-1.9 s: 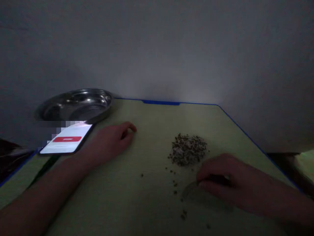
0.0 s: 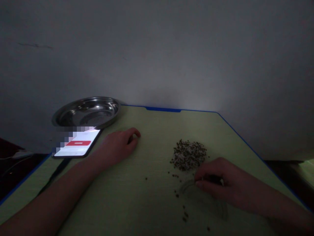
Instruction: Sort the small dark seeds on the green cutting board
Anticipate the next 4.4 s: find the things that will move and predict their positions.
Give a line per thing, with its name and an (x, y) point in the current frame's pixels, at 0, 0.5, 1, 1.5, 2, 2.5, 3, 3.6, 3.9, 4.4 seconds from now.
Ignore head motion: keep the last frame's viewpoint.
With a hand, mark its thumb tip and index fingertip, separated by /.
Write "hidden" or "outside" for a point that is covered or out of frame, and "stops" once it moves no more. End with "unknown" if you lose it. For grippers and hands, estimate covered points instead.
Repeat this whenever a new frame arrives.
clear plastic protractor: (204, 198) (202, 196) (205, 183) (148, 167) (150, 188) (167, 194) (197, 186) (214, 185) (206, 181) (208, 187)
right hand: (196, 184)/(198, 192) (196, 180)/(196, 186) (198, 168)/(200, 177) (158, 167)/(161, 170) (162, 186)/(166, 194) (176, 199)/(173, 196) (193, 174)/(194, 180) (207, 169)/(207, 179) (199, 167)/(198, 173) (199, 171)/(198, 178)

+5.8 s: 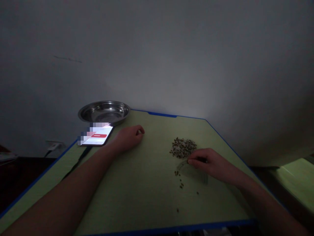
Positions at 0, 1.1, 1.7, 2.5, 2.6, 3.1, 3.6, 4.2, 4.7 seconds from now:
clear plastic protractor: (192, 172) (191, 171) (183, 173) (203, 183) (202, 185) (183, 176) (146, 192) (167, 190) (186, 176)
right hand: (190, 162)/(191, 168) (189, 161)/(189, 167) (180, 162)/(180, 169) (202, 170)/(202, 176) (200, 171)/(201, 177) (182, 165)/(181, 171) (151, 182)/(145, 181) (169, 181)/(162, 180) (186, 169)/(182, 170)

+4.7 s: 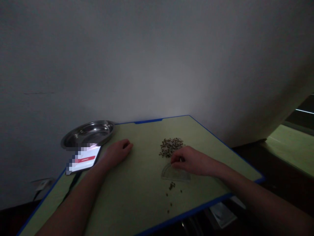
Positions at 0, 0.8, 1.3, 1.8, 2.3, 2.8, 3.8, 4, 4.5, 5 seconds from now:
clear plastic protractor: (176, 173) (172, 199) (170, 206) (171, 207) (192, 144) (178, 131) (171, 135) (169, 137) (168, 137) (162, 135)
right hand: (174, 167)/(172, 169) (169, 191)/(167, 191) (165, 198)/(163, 199) (166, 199)/(164, 202) (191, 136)/(194, 141) (178, 126)/(178, 129) (169, 132)/(166, 133) (168, 134)/(165, 135) (167, 136)/(165, 131) (160, 135)/(161, 133)

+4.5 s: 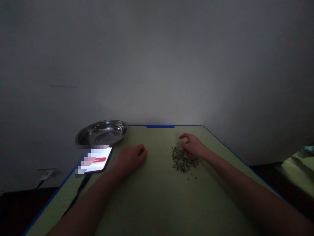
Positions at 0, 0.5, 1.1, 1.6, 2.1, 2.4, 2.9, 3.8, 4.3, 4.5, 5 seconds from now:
clear plastic protractor: (183, 147) (175, 143) (162, 149) (167, 138) (164, 140) (159, 149) (163, 172) (159, 158) (157, 153) (159, 159) (166, 186)
pile of small dark seeds: (185, 161) (185, 160) (184, 161) (183, 161) (183, 161) (181, 161) (181, 171) (183, 166) (183, 166) (182, 166) (187, 156)
left hand: (145, 152)/(142, 157) (145, 152)/(142, 157) (142, 147)/(142, 150) (143, 148)/(143, 149) stops
right hand: (182, 145)/(179, 139) (174, 142)/(174, 140) (159, 146)/(158, 145) (165, 134)/(164, 134) (161, 138)/(160, 135) (156, 146)/(155, 146) (160, 166)/(156, 168) (159, 154)/(155, 154) (157, 148)/(154, 148) (157, 154)/(154, 153) (160, 179)/(157, 180)

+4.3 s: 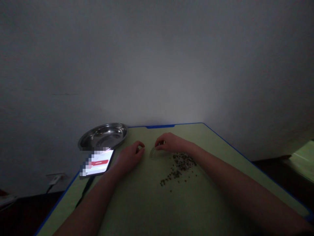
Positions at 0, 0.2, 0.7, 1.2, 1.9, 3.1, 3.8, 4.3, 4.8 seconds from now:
clear plastic protractor: (158, 153) (159, 158) (166, 185) (195, 164) (209, 181) (209, 176) (214, 189) (211, 191) (208, 192)
pile of small dark seeds: (183, 163) (182, 164) (186, 154) (185, 159) (188, 158) stops
right hand: (157, 148)/(155, 148) (157, 153)/(154, 153) (161, 178)/(158, 179) (190, 157)/(190, 161) (205, 172)/(204, 176) (203, 166)/(203, 171) (206, 179)/(205, 182) (204, 181)/(203, 185) (198, 181)/(197, 185)

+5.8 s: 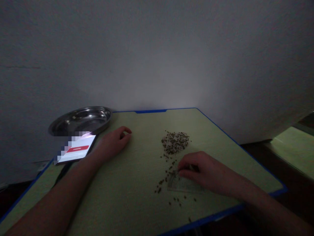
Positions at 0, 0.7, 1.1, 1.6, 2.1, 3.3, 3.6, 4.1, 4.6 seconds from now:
clear plastic protractor: (183, 182) (186, 202) (184, 210) (180, 215) (176, 222) (177, 176) (178, 158) (172, 164) (168, 181)
right hand: (180, 173)/(179, 177) (179, 190)/(178, 193) (174, 197)/(172, 200) (173, 203)/(169, 207) (170, 217)/(167, 219) (172, 167)/(172, 171) (171, 150)/(174, 154) (167, 156)/(169, 160) (163, 173)/(163, 177)

